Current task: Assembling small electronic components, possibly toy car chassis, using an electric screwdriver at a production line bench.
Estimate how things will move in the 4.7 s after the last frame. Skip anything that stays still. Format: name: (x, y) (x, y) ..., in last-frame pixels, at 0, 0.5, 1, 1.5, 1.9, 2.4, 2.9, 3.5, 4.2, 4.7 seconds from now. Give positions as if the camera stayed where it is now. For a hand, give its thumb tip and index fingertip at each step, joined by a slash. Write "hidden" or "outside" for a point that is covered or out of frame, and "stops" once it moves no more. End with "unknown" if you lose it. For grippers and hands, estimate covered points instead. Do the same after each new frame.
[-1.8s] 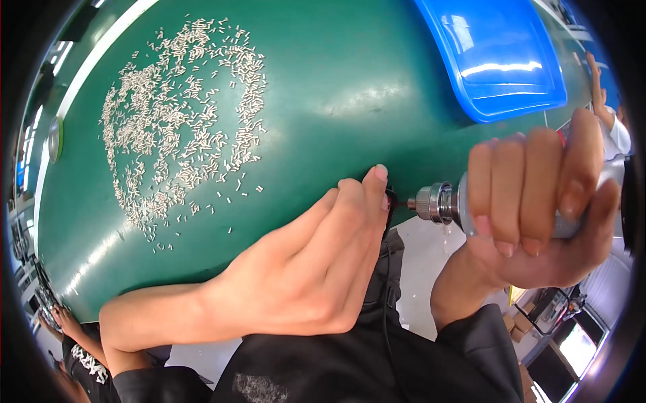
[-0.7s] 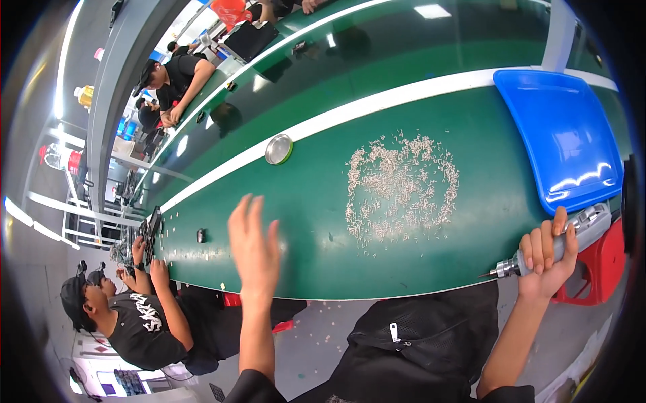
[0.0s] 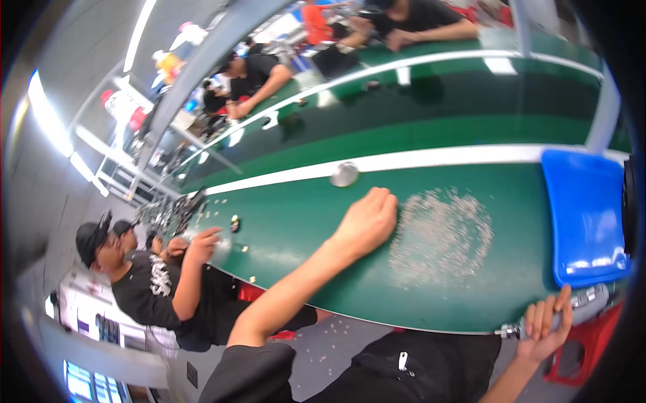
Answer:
grey electric screwdriver: (555, 313) (559, 319) (536, 354) (532, 365) (541, 352) (561, 330) (557, 328) (571, 321) (563, 322) (563, 322)
tiny silver screw: hidden hidden (456, 352) (458, 356) (469, 347) (493, 329) hidden hidden (494, 329) (495, 327)
left hand: (389, 212)/(387, 209) (417, 294)/(413, 292) (453, 338)/(450, 354) (461, 348)/(453, 357) (467, 343)/(469, 344) (440, 326)/(423, 332) (498, 301)/(494, 301) (525, 351)/(530, 331) (521, 150)/(533, 158) (531, 172)/(538, 178)
right hand: (568, 300)/(559, 307) (573, 304)/(565, 308) (580, 343)/(566, 347) (575, 352)/(561, 354) (579, 340)/(566, 344) (574, 317)/(565, 320) (568, 317)/(561, 320) (581, 309)/(574, 311) stops

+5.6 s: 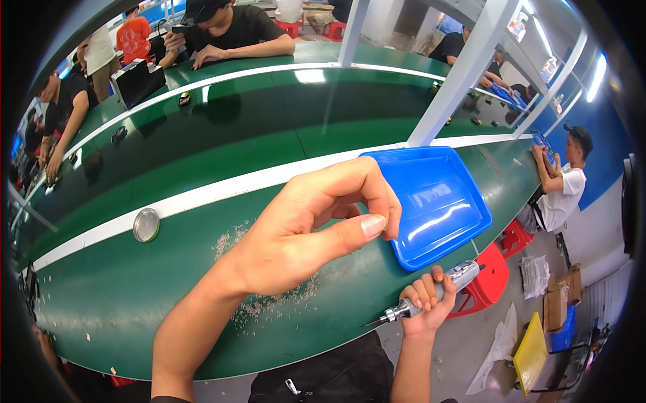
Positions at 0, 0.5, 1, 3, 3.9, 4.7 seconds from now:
left hand: (389, 220)/(374, 222) (392, 228)/(379, 230) (394, 231)/(377, 235) (381, 227)/(397, 228) (383, 221)/(395, 225) (377, 203)/(384, 204)

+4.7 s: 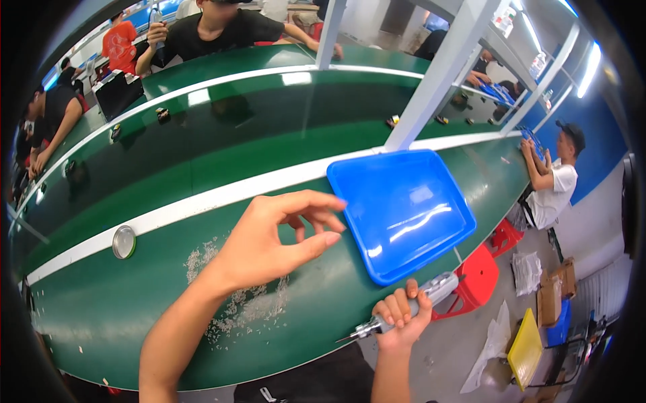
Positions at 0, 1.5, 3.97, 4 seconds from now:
grey electric screwdriver: (409, 305) (413, 304) (385, 315) (383, 315)
small black toy car chassis: (392, 122) (356, 183) (331, 326) (331, 326)
left hand: (332, 221)/(341, 222) (323, 201)/(346, 180) (312, 344)/(323, 330) (312, 345)/(324, 330)
right hand: (424, 290)/(415, 295) (423, 298)/(412, 306) (425, 292)/(410, 306) (423, 293)/(407, 306)

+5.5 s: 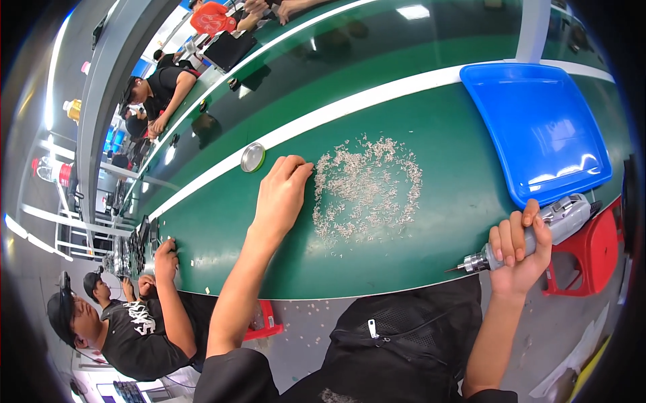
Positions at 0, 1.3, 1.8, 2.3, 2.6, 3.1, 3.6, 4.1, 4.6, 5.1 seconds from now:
grey electric screwdriver: (527, 238) hidden (531, 243) (527, 260) (517, 311) (521, 315) (521, 296) (537, 255) (544, 231) (549, 239)
tiny silver screw: hidden hidden hidden (384, 266) (417, 316) (426, 316) (431, 303) (452, 267) hidden hidden
left hand: (307, 174)/(310, 167) (308, 170)/(308, 163) (305, 164)/(301, 164) (373, 268)/(373, 264) (416, 312)/(424, 312) (420, 312)/(426, 316) (440, 309)/(438, 295) (433, 233)/(423, 228) (487, 50)/(476, 30) (476, 48)/(486, 37)

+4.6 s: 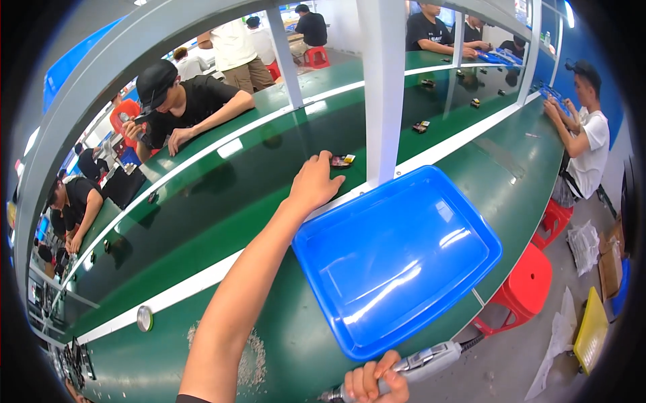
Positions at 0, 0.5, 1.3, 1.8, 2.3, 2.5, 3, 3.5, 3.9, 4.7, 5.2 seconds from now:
grey electric screwdriver: (392, 377) (397, 384) outside outside outside outside (348, 402) outside outside (357, 395) (360, 397)
small black toy car chassis: (342, 160) (332, 180) outside outside outside outside outside outside (173, 390) hidden hidden
left hand: (342, 177)/(331, 155) (320, 190)/(333, 171) outside/(313, 394) outside/(313, 399) outside/(313, 399) outside/(313, 399) outside/(311, 400) outside/(316, 401) (179, 399)/(168, 384) (185, 333)/(183, 331) (210, 397)/(209, 398)
right hand: (394, 375)/(380, 379) (394, 380)/(382, 386) outside outside outside (399, 397)/outside (369, 394)/outside outside (372, 397)/(361, 400) (365, 380)/(355, 387) (367, 380)/(357, 387)

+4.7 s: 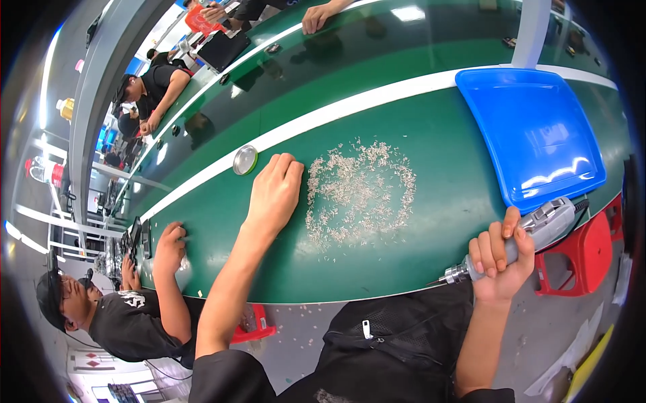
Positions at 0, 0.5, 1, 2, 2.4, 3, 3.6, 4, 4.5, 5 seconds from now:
grey electric screwdriver: (510, 247) (511, 250) (512, 298) (503, 315) (522, 288) (519, 250) (528, 247) (525, 251) (509, 285) (492, 290)
small black toy car chassis: (510, 42) (510, 42) (510, 42) (510, 42) (510, 42) (510, 42) (481, 43) (490, 67) (472, 241) (472, 251)
tiny silver screw: hidden hidden (407, 307) (417, 318) (430, 300) (441, 266) (437, 284) (434, 295) (429, 310) (411, 313)
left hand: (299, 171)/(298, 168) (321, 248)/(321, 248) (399, 305)/(401, 303) (411, 311)/(412, 313) (420, 310)/(409, 293) (443, 65)/(446, 65) (466, 53)/(466, 35) (446, 90)/(462, 70) (432, 256)/(462, 236) (441, 260)/(458, 241)
right hand: (522, 226)/(511, 234) (524, 226)/(512, 235) (550, 274)/(534, 283) (551, 296)/(533, 301) (560, 268)/(545, 275) (532, 235)/(520, 241) (524, 243)/(513, 250) (525, 247)/(515, 250) (522, 272)/(511, 279) (493, 276)/(485, 279)

